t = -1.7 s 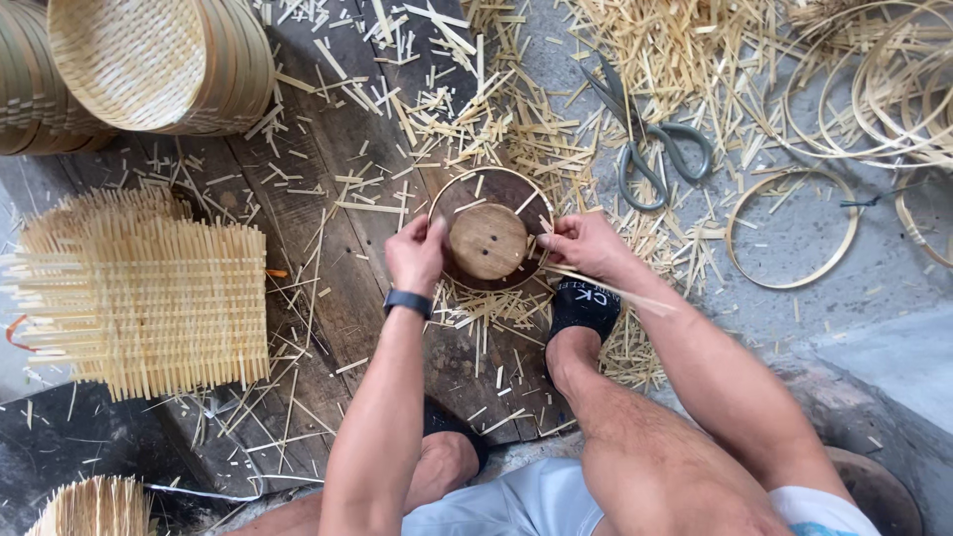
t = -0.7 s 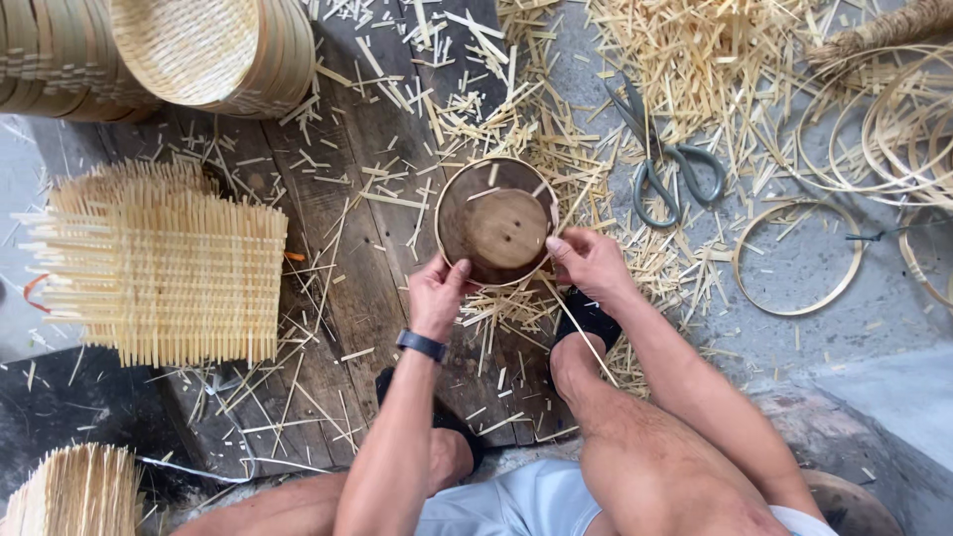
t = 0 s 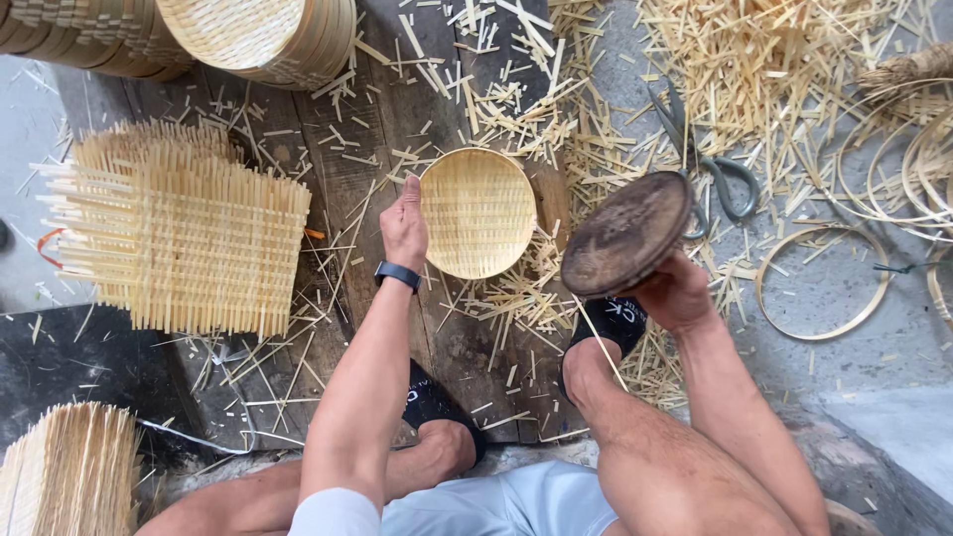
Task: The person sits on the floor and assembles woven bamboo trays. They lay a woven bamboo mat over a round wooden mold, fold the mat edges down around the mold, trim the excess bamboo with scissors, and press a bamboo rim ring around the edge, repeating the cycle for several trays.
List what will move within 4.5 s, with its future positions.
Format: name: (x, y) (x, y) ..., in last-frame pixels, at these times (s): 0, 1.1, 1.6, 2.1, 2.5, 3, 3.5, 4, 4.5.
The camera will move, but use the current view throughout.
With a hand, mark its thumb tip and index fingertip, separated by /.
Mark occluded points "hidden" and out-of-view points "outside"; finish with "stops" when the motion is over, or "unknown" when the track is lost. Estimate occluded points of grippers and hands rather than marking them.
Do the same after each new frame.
round dark wooden mold: (627, 234) (627, 247) (526, 190) (509, 200) hidden hidden hidden hidden hidden
round woven bamboo tray: (475, 213) outside (229, 1) stops
woven bamboo mat: (205, 246) (205, 246) (201, 221) (120, 225) (514, 215) (501, 215) stops
thin bamboo rim ring: (822, 281) (822, 281) (822, 281) (822, 281) (822, 281) (822, 281) (834, 298) (604, 324) (574, 352)
left hand: (411, 172)/(427, 205) (260, 26)/(269, 1) (285, 244)/(222, 190) (174, 259)/(169, 224) (503, 298)/(528, 257) (447, 234)/(435, 219) (394, 239)/(347, 222) (530, 187)/(546, 199) (498, 212)/(481, 250)
right hand: (656, 252)/(619, 231) (653, 263)/(635, 239) (556, 205)/(550, 194) (564, 228)/(559, 223) (581, 203)/(577, 190) (555, 209)/(565, 198) (751, 281)/(783, 277) (715, 318)/(688, 301) (655, 209)/(689, 265)

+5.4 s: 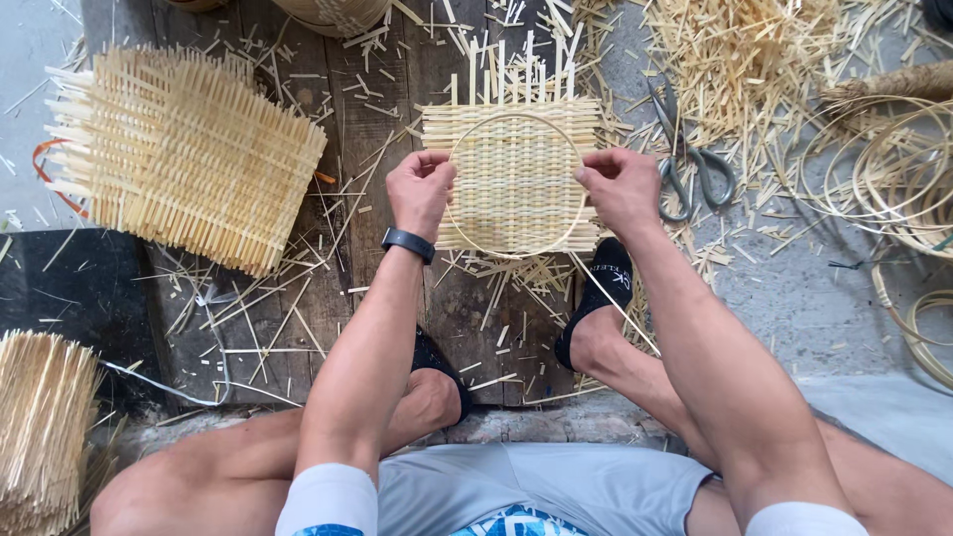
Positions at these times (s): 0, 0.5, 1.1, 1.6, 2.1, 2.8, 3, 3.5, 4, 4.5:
woven bamboo mat: (511, 176) (511, 176) (511, 176) (511, 176) (511, 176) (533, 146) (514, 169) (517, 172) stops
thin bamboo rim ring: (515, 185) (510, 180) (512, 183) (512, 183) (512, 184) (515, 153) (509, 148) (513, 156) hidden hidden
large metal scissors: (681, 146) (681, 146) (681, 146) (681, 146) (681, 146) (681, 146) (681, 146) (681, 146) (681, 146) (676, 174)
left hand: (455, 154)/(449, 149) (454, 176)/(447, 169) (457, 181)/(447, 169) (460, 184)/(452, 174) (460, 186)/(453, 175) (518, 96)/(517, 98) (515, 97)/(514, 102) (527, 128)/(500, 117) (518, 234)/(529, 215) (552, 205)/(534, 148)
right hand: (577, 174)/(582, 160) (569, 175)/(570, 156) (567, 172)/(570, 160) (569, 180)/(576, 164) (571, 175)/(576, 164) (489, 242)/(493, 193) (513, 119)/(516, 101) (607, 60)/(582, 69) (698, 192)/(707, 189) (661, 214)/(682, 198)

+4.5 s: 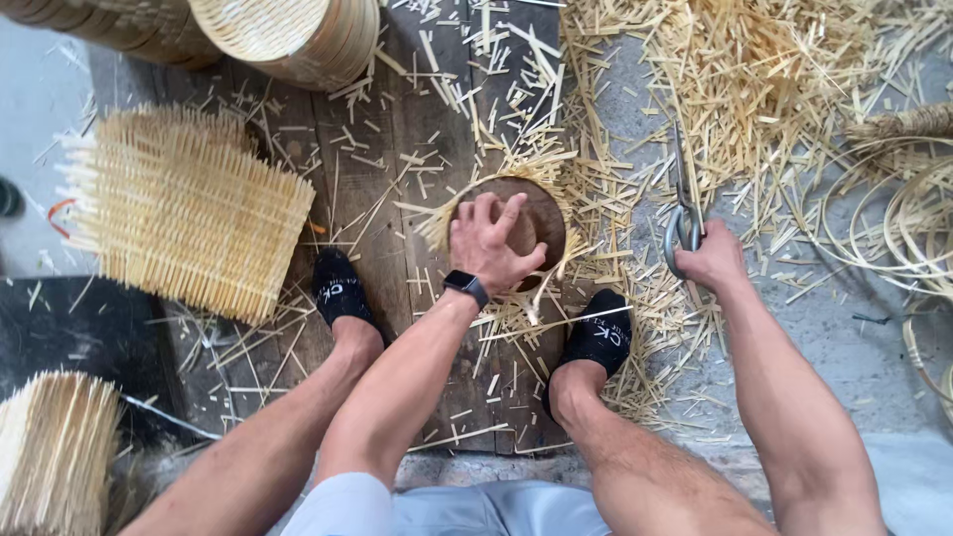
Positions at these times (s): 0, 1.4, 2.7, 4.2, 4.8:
round dark wooden mold: (508, 231) (518, 245) (517, 254) (513, 246) (510, 247)
woven bamboo mat: (505, 228) (516, 244) (512, 251) stops
large metal scissors: (686, 208) (602, 219) (609, 223) (591, 215) (591, 217)
left hand: (544, 251)/(523, 193) (530, 283)/(529, 203) (519, 293)/(556, 233) (536, 285)/(528, 213) (533, 291)/(540, 226)
right hand: (670, 250)/(695, 231) (631, 230)/(652, 230) (634, 228)/(652, 227) (616, 225)/(639, 216) (624, 222)/(640, 221)

